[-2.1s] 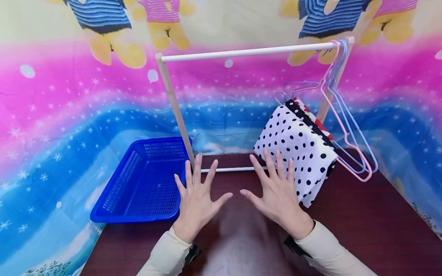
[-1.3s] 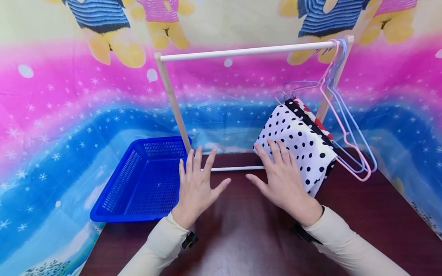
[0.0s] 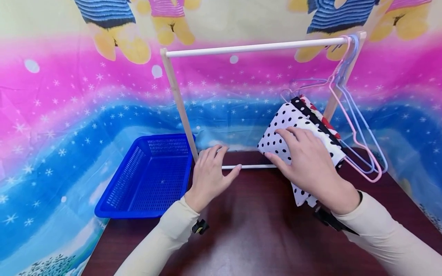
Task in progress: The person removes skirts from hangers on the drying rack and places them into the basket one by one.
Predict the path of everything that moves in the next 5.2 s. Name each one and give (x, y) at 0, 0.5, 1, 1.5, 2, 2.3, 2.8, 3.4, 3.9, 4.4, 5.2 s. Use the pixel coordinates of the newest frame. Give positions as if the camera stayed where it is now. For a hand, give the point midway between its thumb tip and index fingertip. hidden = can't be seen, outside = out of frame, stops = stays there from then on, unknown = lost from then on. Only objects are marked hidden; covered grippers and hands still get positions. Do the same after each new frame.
white skirt with black polka dots: (294, 129) (294, 129) (294, 129) (294, 129) (299, 148) (298, 146) (293, 143) (292, 143) stops
pink wire hanger: (338, 100) (338, 100) (338, 100) (338, 100) (334, 100) (332, 98) (328, 98) (325, 97) (323, 96) stops
left hand: (237, 157) (242, 158) (247, 161) (249, 162) (248, 165) (249, 167) (249, 168) (250, 169) (251, 170) (250, 170) (246, 168)
right hand: (274, 144) (298, 134) (324, 123) (335, 112) (345, 116) (345, 113) (339, 116) (341, 121) (336, 120) stops

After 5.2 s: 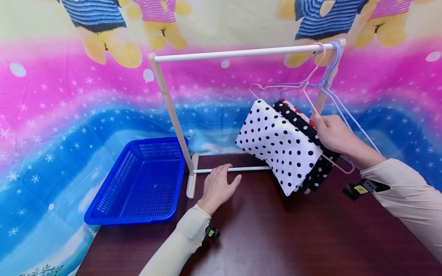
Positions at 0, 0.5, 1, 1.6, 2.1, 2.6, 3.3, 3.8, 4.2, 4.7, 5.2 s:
white skirt with black polka dots: (279, 144) (279, 144) (280, 145) (274, 144) (270, 145) (264, 145) (260, 146) (255, 147) (252, 147) (250, 148) (248, 148)
pink wire hanger: (308, 100) (308, 101) (306, 101) (299, 102) (292, 102) (285, 102) (280, 103) (275, 103) (271, 104) (268, 104) (266, 105)
right hand: (321, 124) (321, 123) (319, 123) (315, 123) (310, 124) (303, 124) (297, 125) (292, 125) (288, 125) (285, 126) (284, 126)

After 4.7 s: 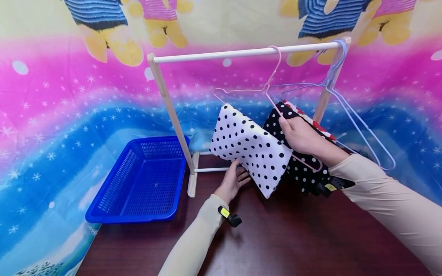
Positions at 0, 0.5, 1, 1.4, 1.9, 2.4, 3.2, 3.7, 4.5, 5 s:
white skirt with black polka dots: (251, 147) (250, 147) (248, 147) (247, 147) (246, 150) (245, 152) (243, 153) stops
left hand: (242, 162) (238, 164) (236, 165) (234, 166) (233, 163) (230, 160) (226, 159) (220, 155) (217, 157) (216, 154)

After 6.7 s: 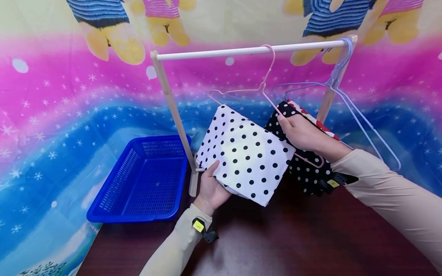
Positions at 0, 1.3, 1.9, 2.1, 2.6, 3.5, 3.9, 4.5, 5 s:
white skirt with black polka dots: (244, 154) (242, 157) (238, 160) (237, 161) (234, 163) (230, 166) (229, 168) (227, 170) (224, 170)
left hand: (228, 156) (226, 161) (219, 165) (218, 166) (213, 168) (208, 174) (207, 177) (203, 180) (199, 180)

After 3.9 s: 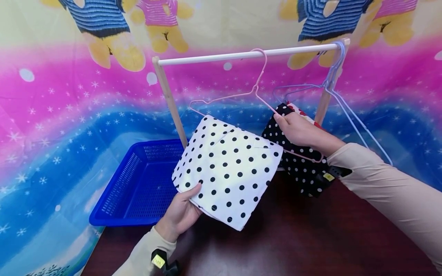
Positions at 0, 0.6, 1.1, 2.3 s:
white skirt with black polka dots: (227, 170) (225, 173) (223, 172) (217, 171)
left hand: (206, 179) (202, 183) (198, 182) (188, 183)

